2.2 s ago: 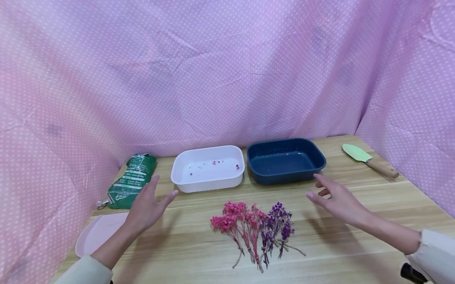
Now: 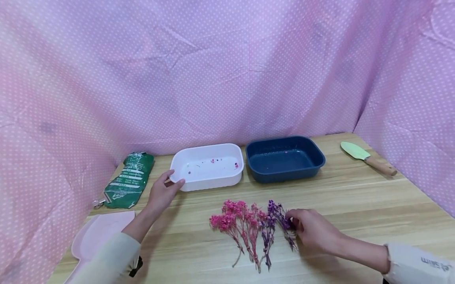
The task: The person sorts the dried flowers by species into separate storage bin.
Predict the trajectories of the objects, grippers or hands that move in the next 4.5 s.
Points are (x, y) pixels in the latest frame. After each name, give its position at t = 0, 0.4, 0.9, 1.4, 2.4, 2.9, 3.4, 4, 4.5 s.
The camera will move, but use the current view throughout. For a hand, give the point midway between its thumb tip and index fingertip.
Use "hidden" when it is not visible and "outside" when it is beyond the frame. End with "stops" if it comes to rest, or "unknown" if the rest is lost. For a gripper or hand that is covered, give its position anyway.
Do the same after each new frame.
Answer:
purple dried flower bunch: (289, 231) (286, 215) (288, 205) (277, 189) (232, 151) (230, 156) (219, 166) (207, 177) (207, 177)
right hand: (293, 229) (287, 215) (284, 208) (275, 189) (230, 149) (226, 158) (227, 158) (257, 165) (282, 187)

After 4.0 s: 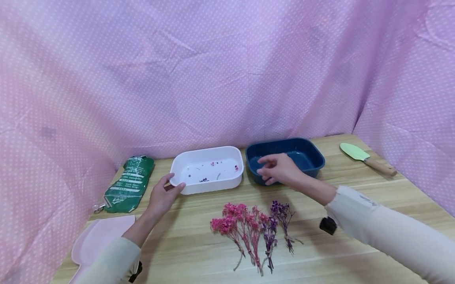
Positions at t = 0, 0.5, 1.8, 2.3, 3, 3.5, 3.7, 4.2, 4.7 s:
purple dried flower bunch: (284, 222) (284, 222) (285, 213) (285, 204) (261, 177) (251, 163) (247, 154) (233, 151) (225, 164)
right hand: (257, 167) (282, 188) (291, 219) (286, 208) (260, 181) (251, 167) (246, 157) (231, 152) (226, 156)

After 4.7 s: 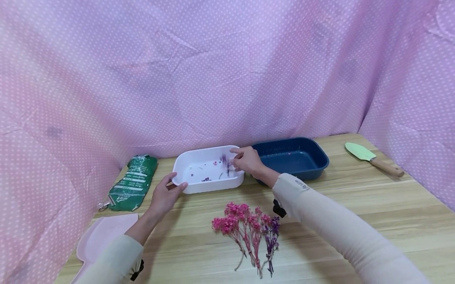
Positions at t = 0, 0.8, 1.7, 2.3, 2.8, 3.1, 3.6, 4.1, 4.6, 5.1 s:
purple dried flower bunch: (272, 241) (272, 241) (272, 241) (273, 234) (284, 215) (286, 200) (263, 174) (245, 157) (232, 153) (227, 165)
right hand: (228, 156) (249, 173) (268, 225) (268, 238) (286, 222) (283, 203) (264, 176) (244, 160) (230, 156) (225, 154)

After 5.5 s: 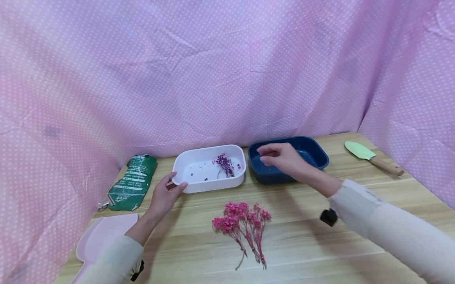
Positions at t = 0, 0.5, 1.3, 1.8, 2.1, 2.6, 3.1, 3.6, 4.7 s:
pink dried flower bunch: (230, 230) (230, 230) (230, 230) (230, 230) (230, 230) (230, 230) (231, 228) (226, 218) (230, 195)
left hand: (177, 178) (177, 178) (169, 181) (188, 201) (199, 209) (209, 224) (230, 237) (221, 231) (231, 204)
right hand: (259, 156) (298, 167) (320, 170) (332, 159) (329, 154) (322, 154) stops

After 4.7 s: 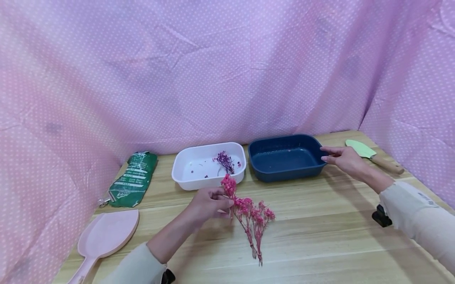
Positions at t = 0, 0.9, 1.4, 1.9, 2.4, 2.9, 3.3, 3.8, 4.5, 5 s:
pink dried flower bunch: (230, 192) (246, 169) (254, 161) (261, 152) (262, 159) stops
left hand: (231, 202) (248, 177) (257, 167) (263, 154) (254, 157) (227, 187) (220, 203) (236, 222) (243, 222) (232, 225)

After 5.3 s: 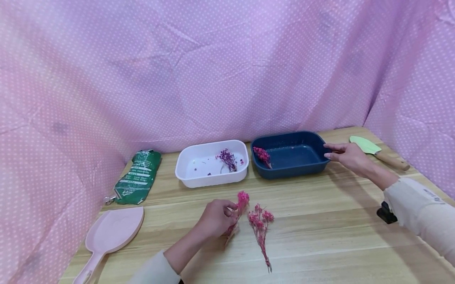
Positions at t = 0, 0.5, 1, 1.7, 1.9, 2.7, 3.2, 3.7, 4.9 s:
pink dried flower bunch: (240, 210) (241, 197) (247, 180) (253, 156) (257, 150) (263, 147) (277, 152) stops
left hand: (236, 218) (238, 204) (246, 185) (254, 161) (257, 154) (263, 150) (260, 151) (236, 181) (255, 227)

